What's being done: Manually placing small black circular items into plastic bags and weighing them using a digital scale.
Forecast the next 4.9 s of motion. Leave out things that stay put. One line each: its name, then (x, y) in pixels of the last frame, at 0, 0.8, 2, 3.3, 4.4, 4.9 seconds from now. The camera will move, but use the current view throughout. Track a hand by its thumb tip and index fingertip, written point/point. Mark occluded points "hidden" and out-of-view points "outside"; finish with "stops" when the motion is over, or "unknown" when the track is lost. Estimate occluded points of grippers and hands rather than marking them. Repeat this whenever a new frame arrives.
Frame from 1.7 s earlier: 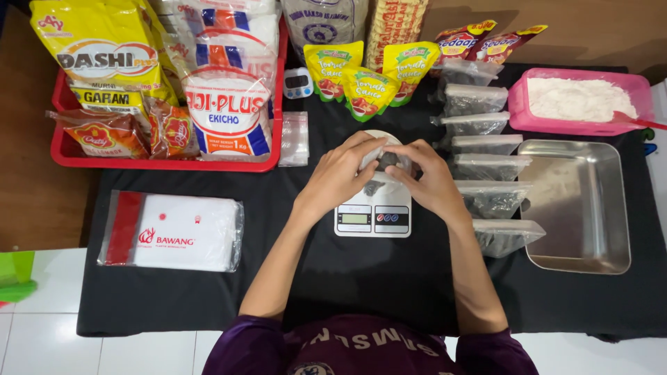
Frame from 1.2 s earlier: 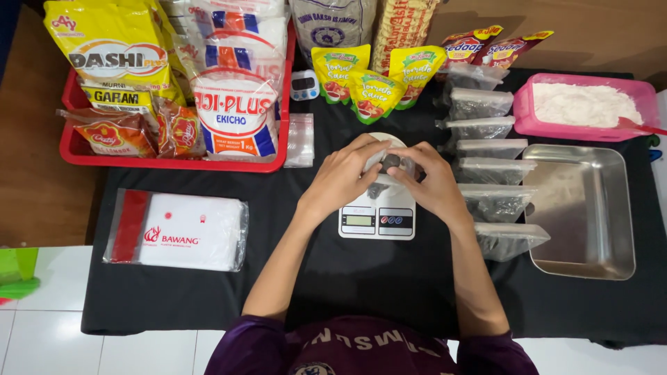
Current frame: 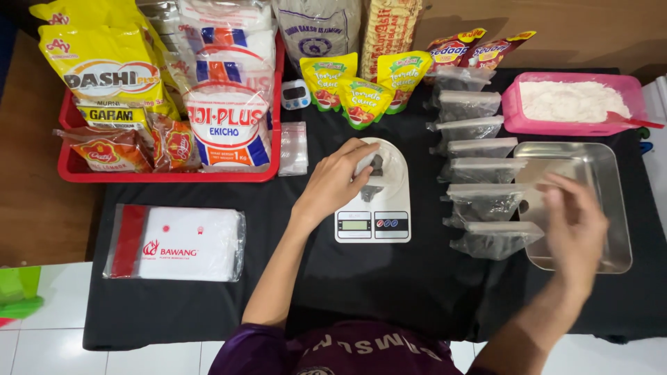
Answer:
small black disc: hidden hidden (562, 186) (404, 164) (381, 172) hidden
right hand: (546, 192)/(550, 175) (534, 246)/(536, 223) (554, 192)/(574, 169) (399, 170)/(403, 152) (390, 174)/(388, 156) (446, 178)/(440, 164)

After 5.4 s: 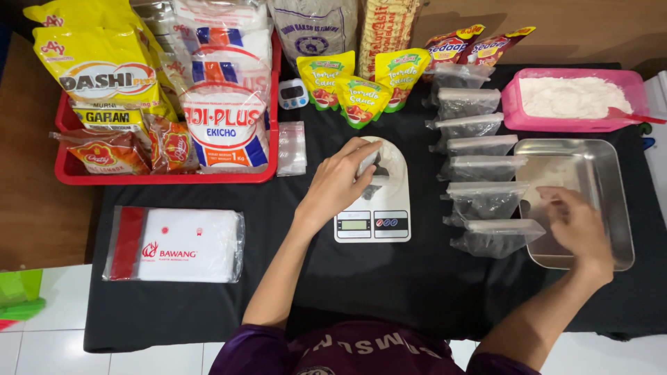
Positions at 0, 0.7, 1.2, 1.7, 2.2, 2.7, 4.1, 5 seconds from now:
small black disc: (524, 206) (525, 209) (546, 174) (474, 152) (438, 153) (389, 166) hidden hidden
left hand: (370, 170)/(378, 145) (371, 171)/(379, 147) (373, 172)/(380, 147) (372, 172)/(379, 149) (371, 172)/(381, 149) (372, 170)/(381, 145) (363, 155)/(351, 147) (356, 160)/(362, 155)
right hand: (554, 213)/(542, 189) (526, 227)/(521, 202) (540, 179)/(547, 160) (467, 166)/(480, 133) (431, 165)/(440, 133) (391, 173)/(388, 157) (400, 155)/(399, 137) (402, 162)/(403, 155)

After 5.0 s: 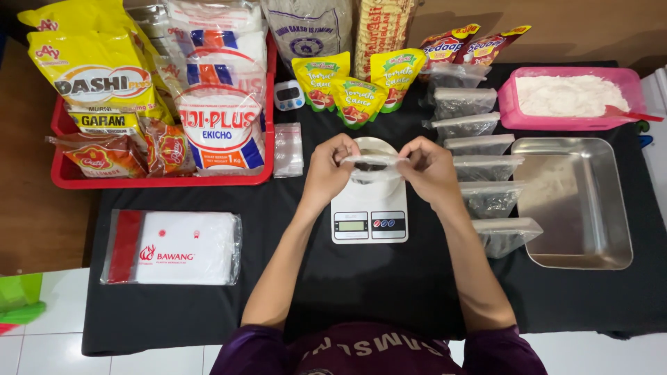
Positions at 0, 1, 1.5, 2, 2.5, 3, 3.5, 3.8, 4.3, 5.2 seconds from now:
clear plastic bag: (372, 167) (381, 170) (379, 166) (379, 162) (381, 163) (381, 162) (380, 155) (384, 153) (381, 156) (376, 153)
left hand: (352, 162)/(358, 158) (366, 171)/(365, 161) (357, 159)/(366, 150) (353, 157)/(361, 155) (368, 168)/(362, 153) (353, 172)/(370, 161) (357, 163)/(360, 158) (375, 154)/(374, 156) (363, 150)/(368, 143) (346, 130)/(353, 135)
right hand: (399, 164)/(399, 157) (409, 169)/(408, 166) (409, 163)/(413, 169) (416, 166)/(404, 155) (405, 160)/(406, 156) (403, 159)/(402, 153) (407, 164)/(410, 161) (411, 149)/(411, 142) (406, 149)/(406, 149) (406, 146)/(412, 141)

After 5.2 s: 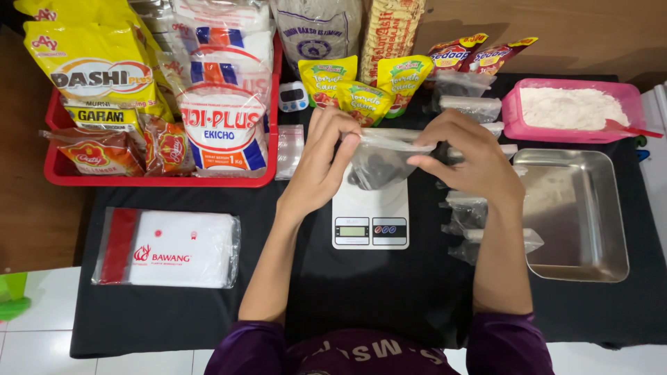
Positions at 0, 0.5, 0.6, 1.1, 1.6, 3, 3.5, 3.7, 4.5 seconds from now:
clear plastic bag: (385, 157) (387, 155) (385, 159) (389, 170) (394, 161) (401, 153) (403, 157) (403, 157) (399, 162)
left hand: (357, 134)/(363, 139) (363, 141)/(364, 130) (369, 143)/(369, 133) (367, 145)/(366, 148) (369, 138)/(370, 155) (378, 148)/(368, 142) (392, 139)/(395, 128) (398, 135)/(389, 137) (384, 116)/(379, 138)
right hand: (413, 152)/(420, 147) (437, 136)/(432, 131) (436, 153)/(424, 153) (430, 147)/(447, 161) (444, 135)/(453, 150) (457, 144)/(459, 131) (455, 143)/(452, 140) (444, 149)/(447, 145) (457, 132)/(453, 141)

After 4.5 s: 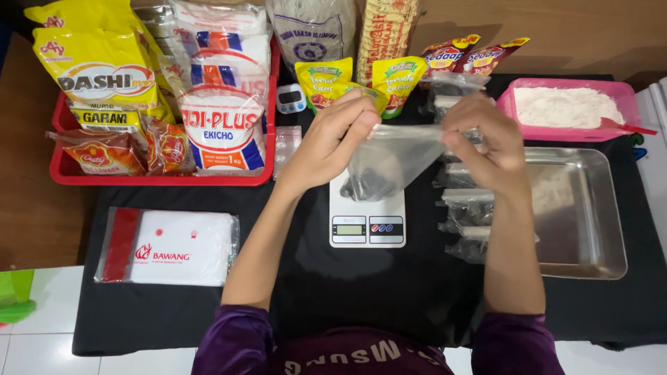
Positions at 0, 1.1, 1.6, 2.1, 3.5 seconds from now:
clear plastic bag: (390, 159) (394, 146) (397, 140) (396, 141) (378, 135)
left hand: (373, 114)/(369, 137) (394, 119)/(379, 109) (383, 117)/(361, 104) (371, 108)/(351, 91) (372, 186)/(366, 174)
right hand: (447, 130)/(444, 139) (460, 131)/(461, 125) (450, 121)/(473, 115) (465, 111)/(492, 101) (385, 170)/(383, 171)

